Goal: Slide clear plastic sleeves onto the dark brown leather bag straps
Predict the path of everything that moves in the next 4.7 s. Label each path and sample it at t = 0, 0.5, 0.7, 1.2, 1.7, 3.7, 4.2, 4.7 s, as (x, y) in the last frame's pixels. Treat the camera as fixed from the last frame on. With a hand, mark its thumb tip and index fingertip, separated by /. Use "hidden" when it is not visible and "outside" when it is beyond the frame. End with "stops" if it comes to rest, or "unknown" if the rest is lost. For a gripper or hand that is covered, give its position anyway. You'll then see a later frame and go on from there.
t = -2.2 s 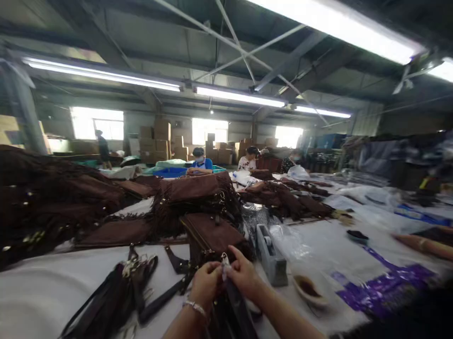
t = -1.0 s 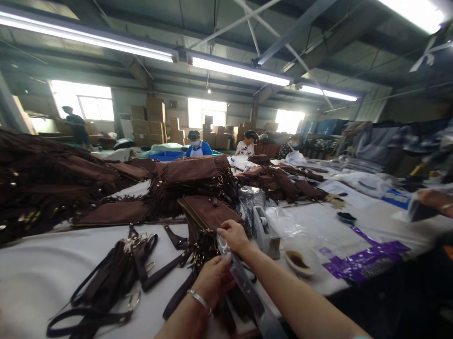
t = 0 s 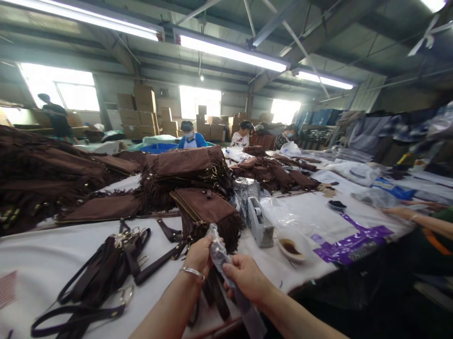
dark brown strap in clear plastic sleeve: (234, 282) (217, 279) (204, 285) (199, 266) (188, 305) hidden hidden hidden
strip of clear tape: hidden hidden hidden hidden hidden hidden (269, 220) (270, 235)
left hand: (215, 234)/(219, 238) (215, 243)/(217, 249) (213, 244)/(212, 251) (211, 253)/(207, 256) (207, 250)/(205, 258) unknown
right hand: (222, 264)/(226, 271) (213, 275)/(218, 285) (222, 254)/(217, 257) (207, 250)/(210, 250) (205, 249)/(203, 253) unknown

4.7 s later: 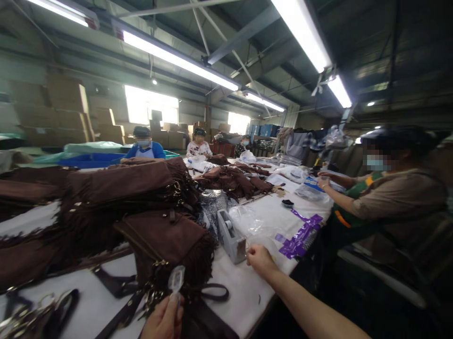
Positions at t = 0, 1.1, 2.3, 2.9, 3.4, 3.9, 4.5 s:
dark brown strap in clear plastic sleeve: hidden (167, 312) outside outside outside outside (215, 337)
strip of clear tape: (246, 251) (167, 296) hidden hidden hidden hidden hidden
right hand: (249, 259)/(248, 262) (175, 300)/(178, 303) (181, 306)/(178, 301) (176, 307)/(180, 316) (180, 306)/(182, 308) (185, 301)/(187, 309) (182, 305)/(184, 309)

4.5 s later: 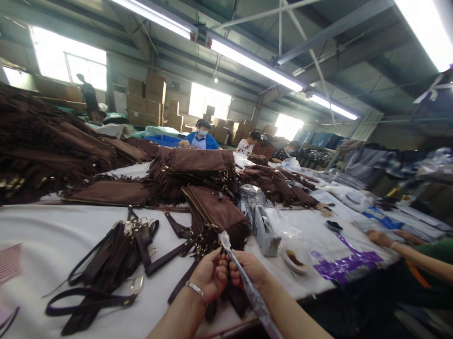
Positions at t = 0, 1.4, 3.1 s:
dark brown strap in clear plastic sleeve: (249, 287) (247, 287) (240, 285)
right hand: (227, 255)/(227, 259) (229, 252)/(230, 261) (237, 264)/(232, 272)

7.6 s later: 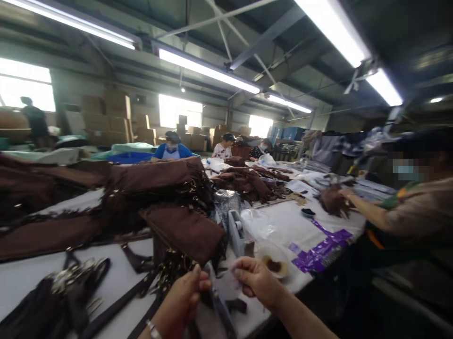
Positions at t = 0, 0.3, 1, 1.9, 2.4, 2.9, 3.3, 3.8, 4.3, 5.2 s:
small translucent plastic wrap piece: (228, 284) (187, 311) (204, 297) (202, 299) (195, 302) (191, 285) (189, 275) (185, 277) (184, 277) (189, 275)
left hand: (200, 267)/(208, 280) (183, 274)/(192, 294) (195, 278)/(194, 295) (200, 286)/(194, 296) (190, 293)/(186, 306) (191, 275)/(190, 289) (194, 267)/(190, 283) (187, 276)/(190, 285) (186, 278)/(190, 285) (191, 276)/(186, 293)
right hand: (234, 271)/(232, 271) (200, 285)/(196, 282) (207, 284)/(208, 293) (205, 310)/(206, 319) (197, 286)/(201, 296) (193, 280)/(195, 291) (201, 276)/(193, 270) (191, 271)/(188, 270) (189, 274)/(188, 275) (246, 229)/(244, 231)

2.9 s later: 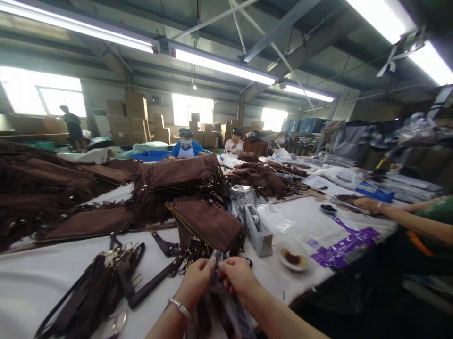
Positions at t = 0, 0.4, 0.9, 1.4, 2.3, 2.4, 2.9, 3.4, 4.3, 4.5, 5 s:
small translucent plastic wrap piece: (217, 266) (214, 258) (211, 259) (210, 259) (214, 259) (213, 258) (213, 258) (213, 258) (212, 262) (212, 263) (214, 267)
strip of clear tape: hidden hidden hidden hidden (264, 214) (264, 220) (266, 228) (263, 251) (222, 261) (213, 263) (214, 267)
left hand: (216, 258)/(216, 270) (219, 252)/(215, 265) (213, 259)/(215, 267) (213, 260)/(215, 267) (216, 259)/(213, 273) (215, 259)/(213, 273) (212, 259)/(214, 271) (213, 261)/(215, 273) (203, 273)/(210, 271) (205, 272)/(211, 273) (213, 264)/(214, 277)
right hand: (218, 263)/(221, 272) (225, 259)/(218, 254) (216, 255)/(213, 254) (214, 258)/(213, 258) (265, 221)/(263, 223) (266, 221)/(268, 227) (272, 236)/(269, 239) (263, 253)/(263, 260) (211, 259)/(216, 268) (216, 264)/(216, 274) (219, 268)/(217, 276)

